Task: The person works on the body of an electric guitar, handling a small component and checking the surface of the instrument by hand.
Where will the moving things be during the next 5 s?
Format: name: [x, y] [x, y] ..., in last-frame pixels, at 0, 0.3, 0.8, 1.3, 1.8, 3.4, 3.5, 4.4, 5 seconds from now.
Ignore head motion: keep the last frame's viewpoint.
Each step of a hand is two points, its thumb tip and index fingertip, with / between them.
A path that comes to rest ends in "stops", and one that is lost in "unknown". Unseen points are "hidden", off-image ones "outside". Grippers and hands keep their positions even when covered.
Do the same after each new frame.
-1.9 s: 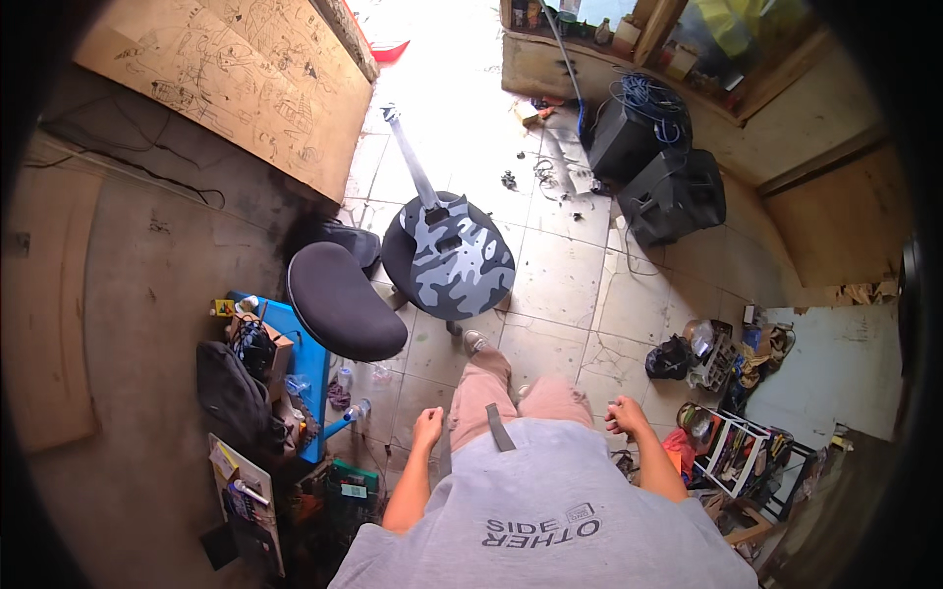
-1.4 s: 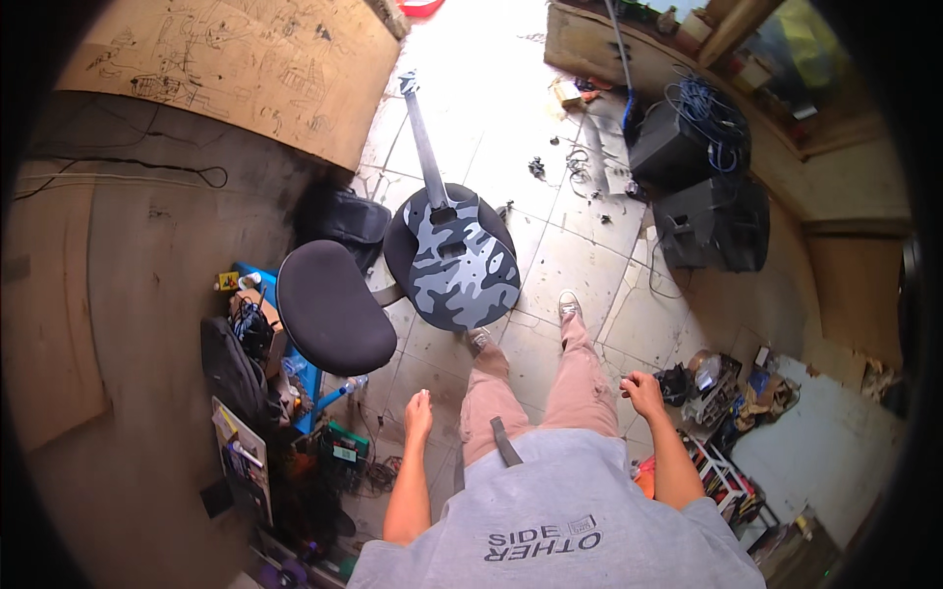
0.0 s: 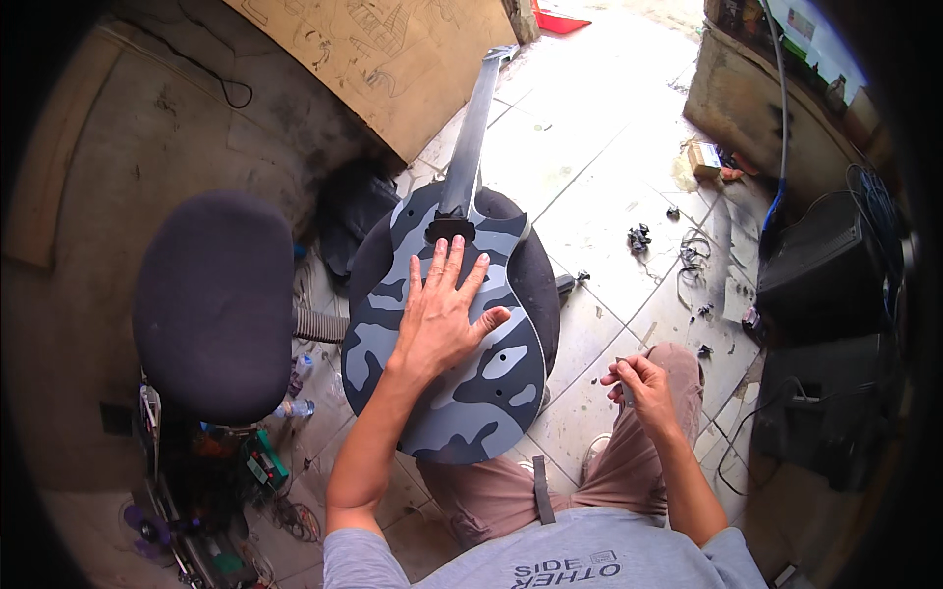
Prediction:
small metal scraper blade: [620, 390] [631, 407] [623, 413] [614, 413] [601, 392] [562, 367] [562, 367] [556, 327] [551, 310]
right hand: [621, 364]/[612, 371] [634, 387]/[625, 395] [625, 403]/[616, 410] [613, 409]/[605, 414] [603, 393]/[596, 390] [565, 374]/[567, 366] [565, 373]/[567, 364] [560, 336]/[562, 330] [556, 320]/[558, 315]

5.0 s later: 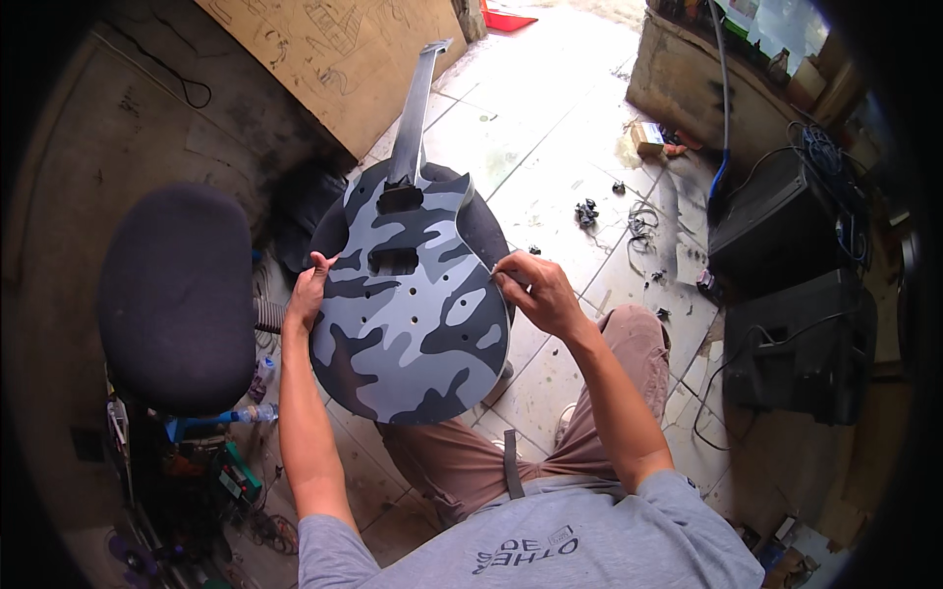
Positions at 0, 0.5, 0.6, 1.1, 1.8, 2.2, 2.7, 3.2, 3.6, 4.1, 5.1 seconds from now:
small metal scraper blade: [492, 272] [492, 272] [486, 262] [508, 314] [510, 330] [506, 352] [508, 339] [504, 302] [487, 266] [484, 266] [471, 249]
right hand: [498, 281]/[499, 277] [497, 281]/[498, 275] [493, 273]/[494, 266] [515, 323]/[512, 314] [513, 341]/[512, 332] [513, 356]/[511, 350] [518, 340]/[513, 335] [511, 308]/[508, 301] [496, 273]/[492, 266] [495, 271]/[490, 265] [483, 253]/[479, 250]

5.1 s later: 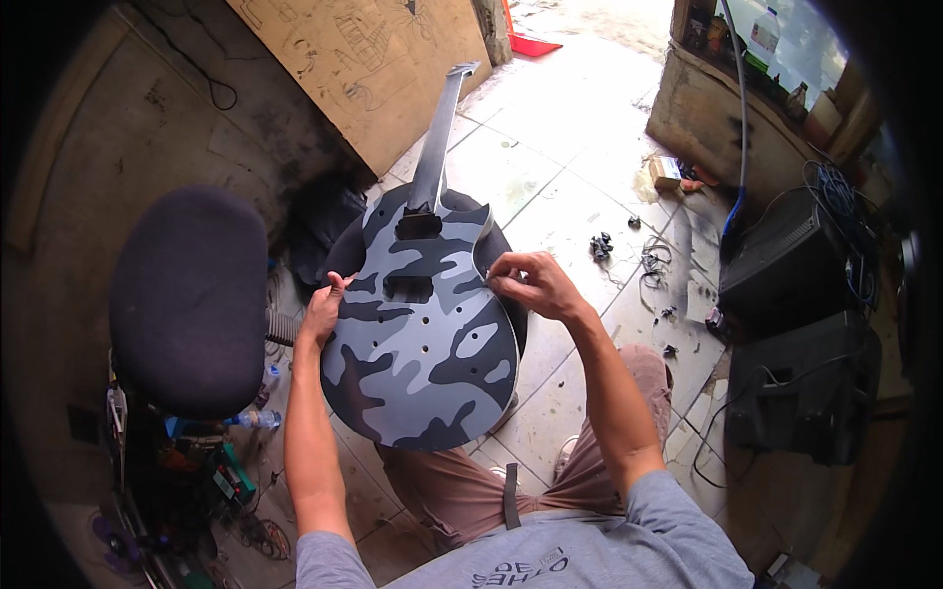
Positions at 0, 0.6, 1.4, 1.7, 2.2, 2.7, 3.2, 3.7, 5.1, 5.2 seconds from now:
small metal scraper blade: [488, 280] [486, 281] [486, 278] [484, 272] [483, 275] [475, 264] [476, 255] [480, 243] [491, 212] [489, 225]
right hand: [499, 285]/[495, 281] [498, 288]/[494, 283] [493, 284]/[490, 279] [493, 282]/[490, 275] [492, 282]/[488, 276] [484, 271]/[482, 266] [483, 261]/[484, 257] [485, 250]/[487, 246] [496, 217]/[498, 215] [494, 224]/[495, 222]

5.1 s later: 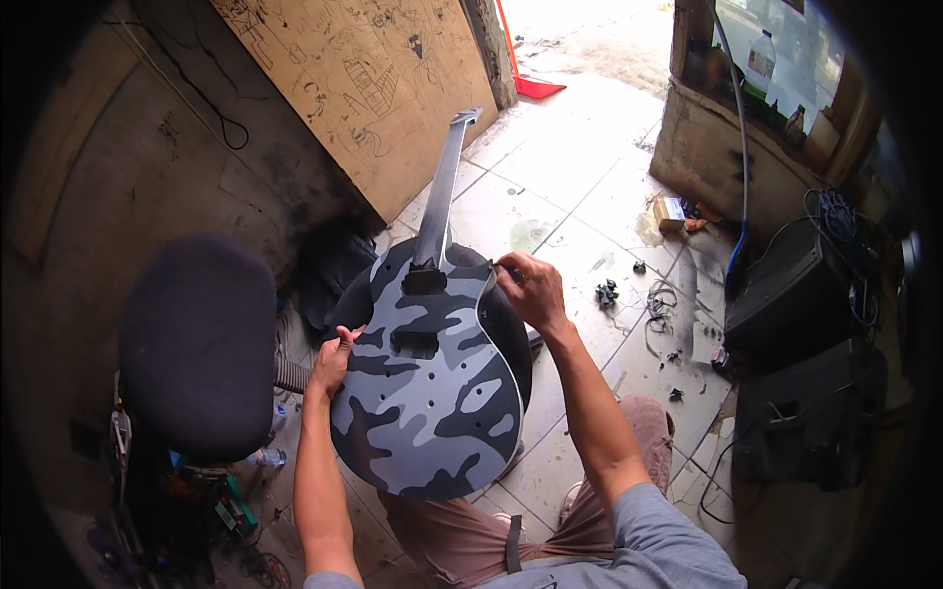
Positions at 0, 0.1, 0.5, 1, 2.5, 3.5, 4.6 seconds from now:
small metal scraper blade: [494, 265] [491, 279] [494, 265] [504, 250] [482, 299] [481, 316] [509, 362]
right hand: [498, 271]/[500, 268] [496, 278]/[497, 275] [499, 271]/[498, 268] [508, 257]/[506, 254] [490, 304]/[489, 302] [489, 325]/[486, 318] [518, 366]/[517, 363]

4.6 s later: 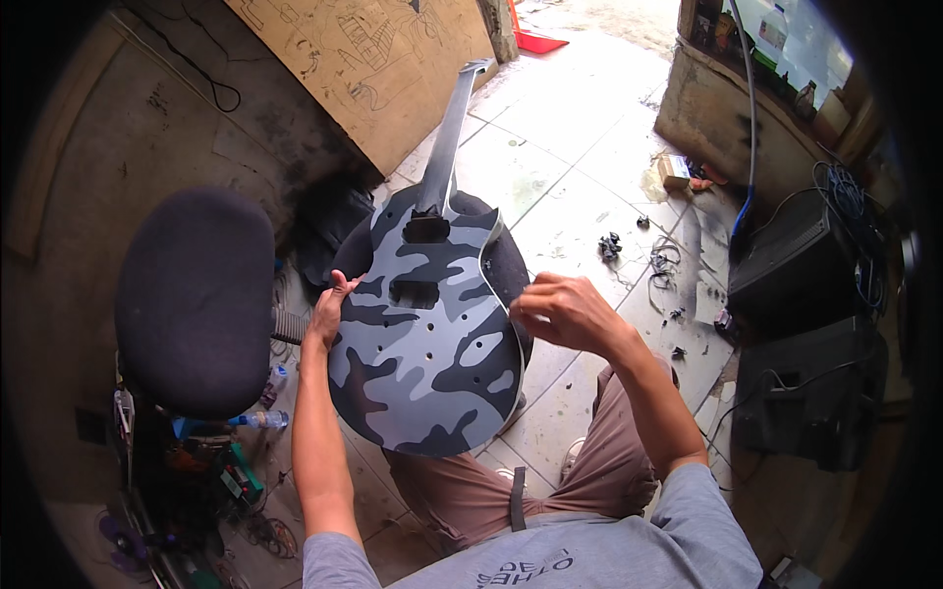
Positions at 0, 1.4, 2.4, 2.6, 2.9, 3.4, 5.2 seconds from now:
camouflage electric guitar: [420, 315] [429, 311] [429, 311] [427, 312] [428, 310] [423, 312] [442, 306]
small metal scraper blade: [511, 309] [515, 304] [521, 319] [528, 350] [525, 321] [556, 383] [573, 377]
right hand: [520, 314]/[520, 310] [522, 311]/[524, 306] [528, 325]/[531, 320] [536, 355]/[536, 351] [530, 330]/[533, 327] [560, 390]/[558, 385] [578, 382]/[580, 375]

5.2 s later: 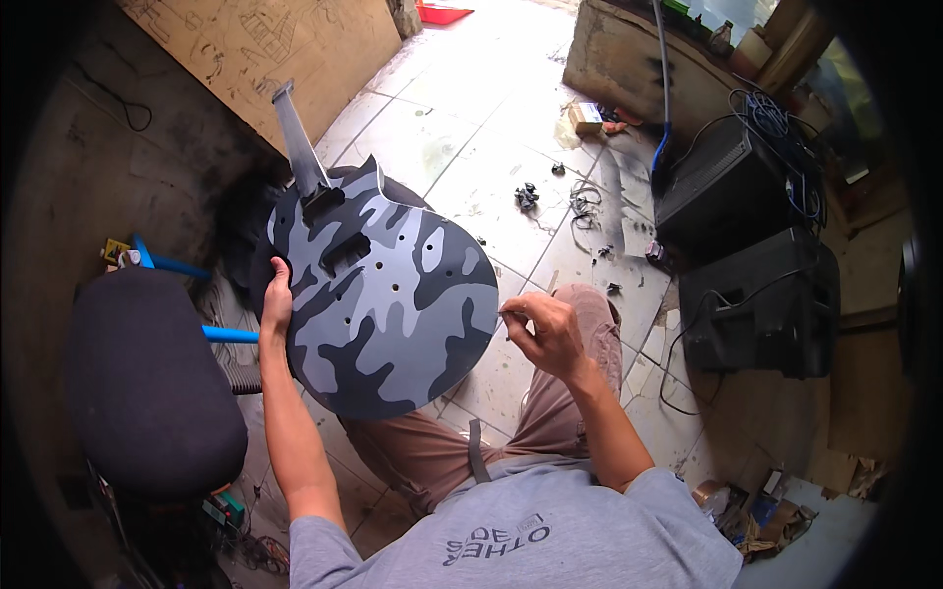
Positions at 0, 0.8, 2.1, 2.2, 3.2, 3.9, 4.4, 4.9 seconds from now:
small metal scraper blade: [501, 311] [499, 281] [485, 254] [482, 249] [500, 263] [499, 317] [499, 309] [497, 295]
right hand: [508, 315]/[507, 308] [503, 286]/[504, 280] [495, 266]/[494, 260] [489, 256]/[487, 252] [502, 270]/[500, 262] [504, 326]/[505, 319] [504, 313]/[504, 309] [502, 300]/[501, 293]

